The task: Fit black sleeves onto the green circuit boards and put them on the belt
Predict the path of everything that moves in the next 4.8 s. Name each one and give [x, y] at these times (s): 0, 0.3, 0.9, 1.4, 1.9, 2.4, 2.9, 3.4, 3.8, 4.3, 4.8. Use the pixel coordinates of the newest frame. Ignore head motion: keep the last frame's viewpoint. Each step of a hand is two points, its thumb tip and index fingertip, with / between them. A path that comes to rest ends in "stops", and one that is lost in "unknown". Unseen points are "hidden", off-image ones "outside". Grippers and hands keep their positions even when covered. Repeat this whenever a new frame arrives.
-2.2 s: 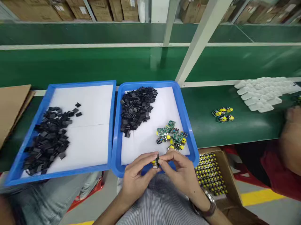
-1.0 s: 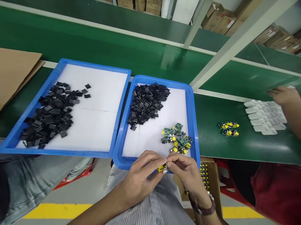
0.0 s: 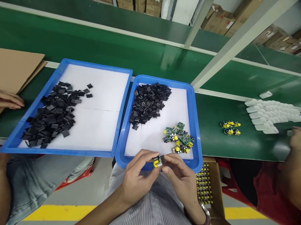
green circuit board with yellow part: [158, 162] [157, 161] [229, 134] hidden hidden hidden hidden hidden hidden hidden hidden
green circuit board with yellow part: hidden hidden hidden hidden [158, 146] [150, 142] [150, 142] [150, 142] [150, 142] [154, 143] [158, 144]
small black sleeve: hidden hidden hidden hidden hidden [155, 115] [152, 116] [162, 125] [172, 132] [172, 141] [170, 146]
left hand: [158, 165]/[161, 154] [157, 164]/[163, 154] [161, 150]/[163, 139] [164, 146]/[170, 138] [157, 148]/[166, 139] [146, 137]/[148, 128] [149, 121]/[150, 115] [155, 131]/[159, 130] [147, 125]/[152, 120] [156, 139]/[158, 138] [156, 142]/[160, 135]
right hand: [164, 166]/[163, 157] [160, 171]/[158, 164] [225, 131]/[230, 128] [220, 114]/[227, 107] [155, 123]/[152, 121] [158, 115]/[156, 116] [155, 116]/[150, 115] [166, 127]/[164, 126] [174, 134]/[173, 127] [175, 143]/[174, 141] [173, 149]/[171, 147]

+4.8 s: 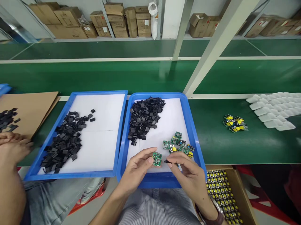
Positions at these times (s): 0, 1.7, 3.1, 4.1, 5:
green circuit board with yellow part: [157, 159] [145, 153] [149, 162] [153, 166] [154, 172]
small black sleeve: [166, 161] hidden hidden hidden [156, 170]
right hand: [170, 164]/[167, 162] [148, 165]/[146, 160] [154, 166]/[151, 164] [160, 166]/[158, 167] [159, 172]/[158, 175]

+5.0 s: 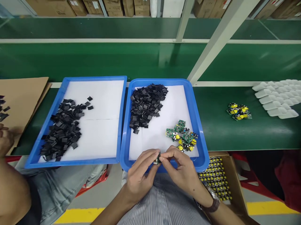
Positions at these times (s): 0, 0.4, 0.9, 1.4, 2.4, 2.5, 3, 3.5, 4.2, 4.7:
green circuit board with yellow part: [157, 159] [157, 158] [158, 161] [157, 159] [154, 161] [153, 162] [202, 133] [240, 113] hidden hidden
small black sleeve: [159, 156] [160, 156] [160, 159] [162, 156] [154, 159] [154, 160] hidden hidden hidden hidden
left hand: [156, 163]/[162, 155] [158, 163]/[162, 153] [158, 165]/[162, 158] [161, 163]/[161, 152] [156, 163]/[157, 155] [156, 164]/[156, 155] [164, 159]/[161, 140] [167, 148]/[169, 138] [158, 155]/[167, 147] [141, 161]/[145, 156]
right hand: [163, 158]/[161, 161] [162, 157]/[162, 158] [164, 160]/[163, 163] [166, 165]/[166, 151] [159, 168]/[156, 156] [160, 167]/[157, 156] [208, 136]/[203, 134] [234, 113]/[237, 111] [168, 132]/[162, 128] [137, 136]/[141, 138]

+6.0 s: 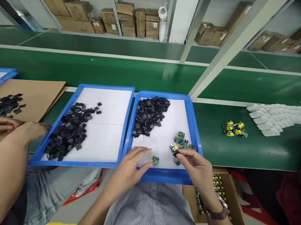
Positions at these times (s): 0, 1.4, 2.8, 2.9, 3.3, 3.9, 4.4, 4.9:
green circuit board with yellow part: [154, 161] [164, 164] [163, 167] [162, 167] [163, 173] [165, 171] [164, 179] [162, 175]
small black sleeve: [175, 154] [167, 164] hidden hidden [165, 172] [168, 170] [167, 171] [166, 173]
left hand: [152, 162]/[155, 151] [165, 172]/[166, 160] [161, 173]/[166, 162] [161, 173]/[165, 162] [160, 175]/[168, 168] [163, 176]/[170, 164] [163, 180]/[171, 169] [163, 178]/[168, 167]
right hand: [176, 156]/[177, 152] [169, 165]/[168, 166] [167, 168]/[166, 168] [168, 168]/[166, 169] [168, 172]/[166, 174] [171, 172]/[170, 167] [167, 173]/[168, 175] [168, 173]/[168, 174]

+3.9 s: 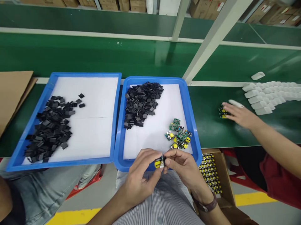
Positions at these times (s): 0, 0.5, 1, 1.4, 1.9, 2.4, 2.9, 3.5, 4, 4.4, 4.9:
green circuit board with yellow part: [159, 162] [158, 170] [157, 167] [156, 168] [148, 160] [158, 153] [224, 117] [223, 119] stops
green circuit board with yellow part: [169, 135] [169, 135] [169, 135] [169, 135] [169, 135] [169, 135] [169, 137] [155, 153] [157, 153] [143, 143] [144, 146]
small black sleeve: [163, 160] [162, 162] [161, 164] [159, 165] [151, 159] [158, 152] hidden hidden hidden hidden hidden
small black sleeve: hidden hidden hidden hidden hidden hidden hidden hidden hidden [154, 118] [157, 145]
left hand: [158, 167]/[164, 155] [157, 171]/[165, 161] [157, 169]/[162, 159] [157, 170]/[160, 159] [151, 164]/[150, 154] [156, 160]/[156, 146] [170, 149]/[172, 141] [152, 156]/[154, 149] [156, 157]/[160, 149] [141, 143]/[145, 133] [144, 151]/[143, 136]
right hand: [166, 162]/[164, 157] [162, 164]/[163, 165] [162, 164]/[163, 164] [160, 164]/[160, 164] [154, 167]/[149, 160] [166, 157]/[166, 151] [228, 109]/[225, 108] [151, 116]/[151, 119] [153, 116]/[148, 117] [157, 118]/[153, 122] [160, 145]/[157, 146]

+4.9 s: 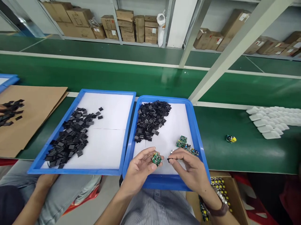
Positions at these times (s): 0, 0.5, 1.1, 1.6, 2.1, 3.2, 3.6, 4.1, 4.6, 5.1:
green circuit board with yellow part: [156, 159] [162, 163] [163, 169] [162, 172] [163, 174] [160, 175] [160, 175] [210, 153] [227, 135] [227, 135]
green circuit board with yellow part: [175, 153] [175, 153] [175, 153] [175, 153] [175, 153] [175, 153] [175, 153] [175, 153] [172, 153] [162, 162]
small black sleeve: [168, 159] [168, 166] [165, 168] [164, 170] [165, 172] [163, 170] [160, 173] hidden hidden hidden
left hand: [155, 164]/[155, 149] [163, 172]/[163, 154] [165, 178]/[166, 164] [165, 180]/[166, 167] [165, 180]/[168, 167] [159, 177]/[163, 167] [159, 177]/[164, 168] [176, 171]/[177, 153] [169, 156]/[175, 150] [159, 167]/[164, 161]
right hand: [171, 159]/[168, 160] [170, 169]/[169, 167] [168, 169]/[168, 171] [167, 172]/[166, 174] [167, 172]/[168, 173] [164, 180]/[166, 170] [164, 182]/[162, 175] [214, 155]/[209, 154] [237, 131]/[238, 130] [159, 134]/[155, 134]

